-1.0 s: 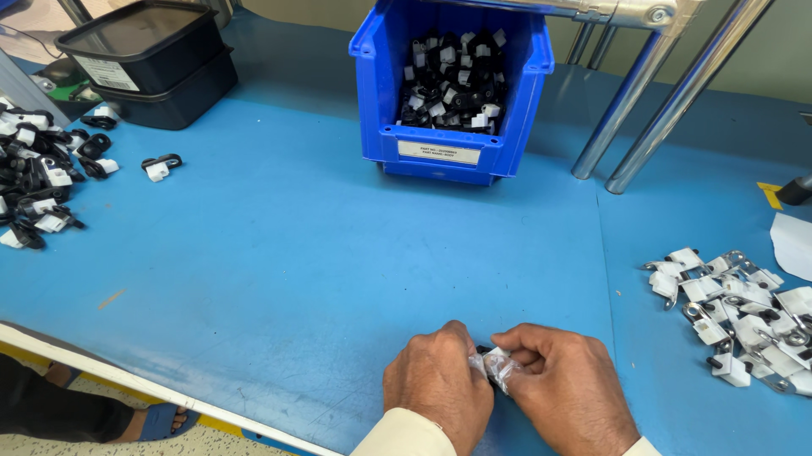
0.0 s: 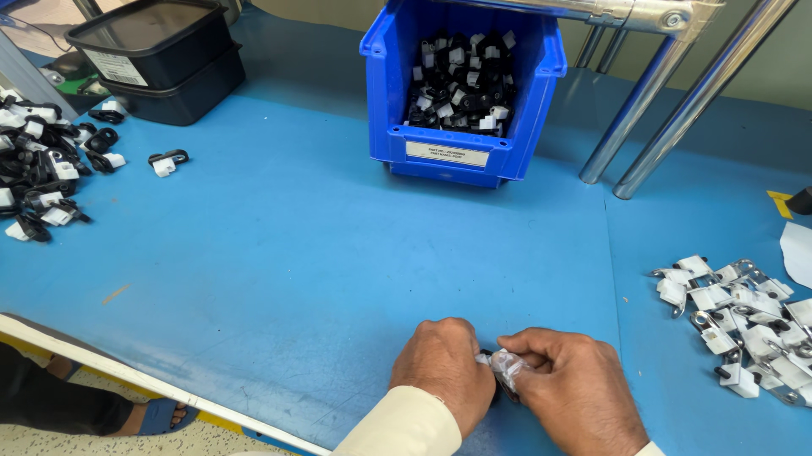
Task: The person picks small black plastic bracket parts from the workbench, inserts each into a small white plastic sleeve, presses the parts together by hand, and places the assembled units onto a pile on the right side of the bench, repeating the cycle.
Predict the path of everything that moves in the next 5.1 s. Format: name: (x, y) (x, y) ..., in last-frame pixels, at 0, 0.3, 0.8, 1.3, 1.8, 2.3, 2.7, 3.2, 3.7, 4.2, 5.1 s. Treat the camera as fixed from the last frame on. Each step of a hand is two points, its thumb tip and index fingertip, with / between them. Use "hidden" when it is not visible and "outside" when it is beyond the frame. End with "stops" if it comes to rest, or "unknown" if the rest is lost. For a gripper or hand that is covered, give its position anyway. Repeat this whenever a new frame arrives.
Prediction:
black bracket with white plastic sleeve: (492, 361) (492, 360) (496, 364) (483, 372) (455, 363) (470, 386) (464, 379) (448, 354) (455, 356) (444, 355) (431, 353)
left hand: (469, 365)/(468, 363) (478, 364)/(473, 362) (497, 382)/(481, 371) (470, 406)/(465, 387) (447, 387)/(437, 333) (469, 426)/(467, 378) (446, 414)/(459, 368) (440, 379)/(440, 340) (428, 391)/(449, 342) (437, 381)/(437, 341) (419, 376)/(415, 340)
right hand: (512, 368)/(507, 343) (503, 361)/(505, 345) (518, 349)/(503, 351) (504, 354)/(492, 358) (495, 349)/(487, 342) (492, 388)/(479, 396) (494, 396)/(476, 389) (489, 377)/(476, 380) (487, 371)/(468, 371) (475, 380)/(460, 378) (471, 383)/(457, 377)

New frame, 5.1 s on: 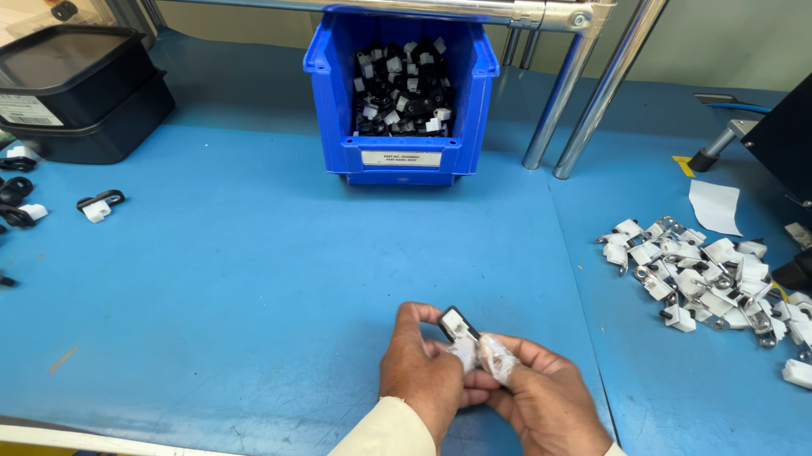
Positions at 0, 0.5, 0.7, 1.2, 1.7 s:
black bracket with white plastic sleeve: (458, 329) (474, 340) stops
left hand: (457, 348)/(445, 318) (464, 327)/(468, 329) (468, 343)/(470, 328) (468, 335)/(467, 335) (466, 344)/(462, 329)
right hand: (496, 349)/(481, 348) (512, 329)/(493, 338) (504, 344)/(494, 347) (525, 320)/(495, 338) (503, 351)/(491, 349)

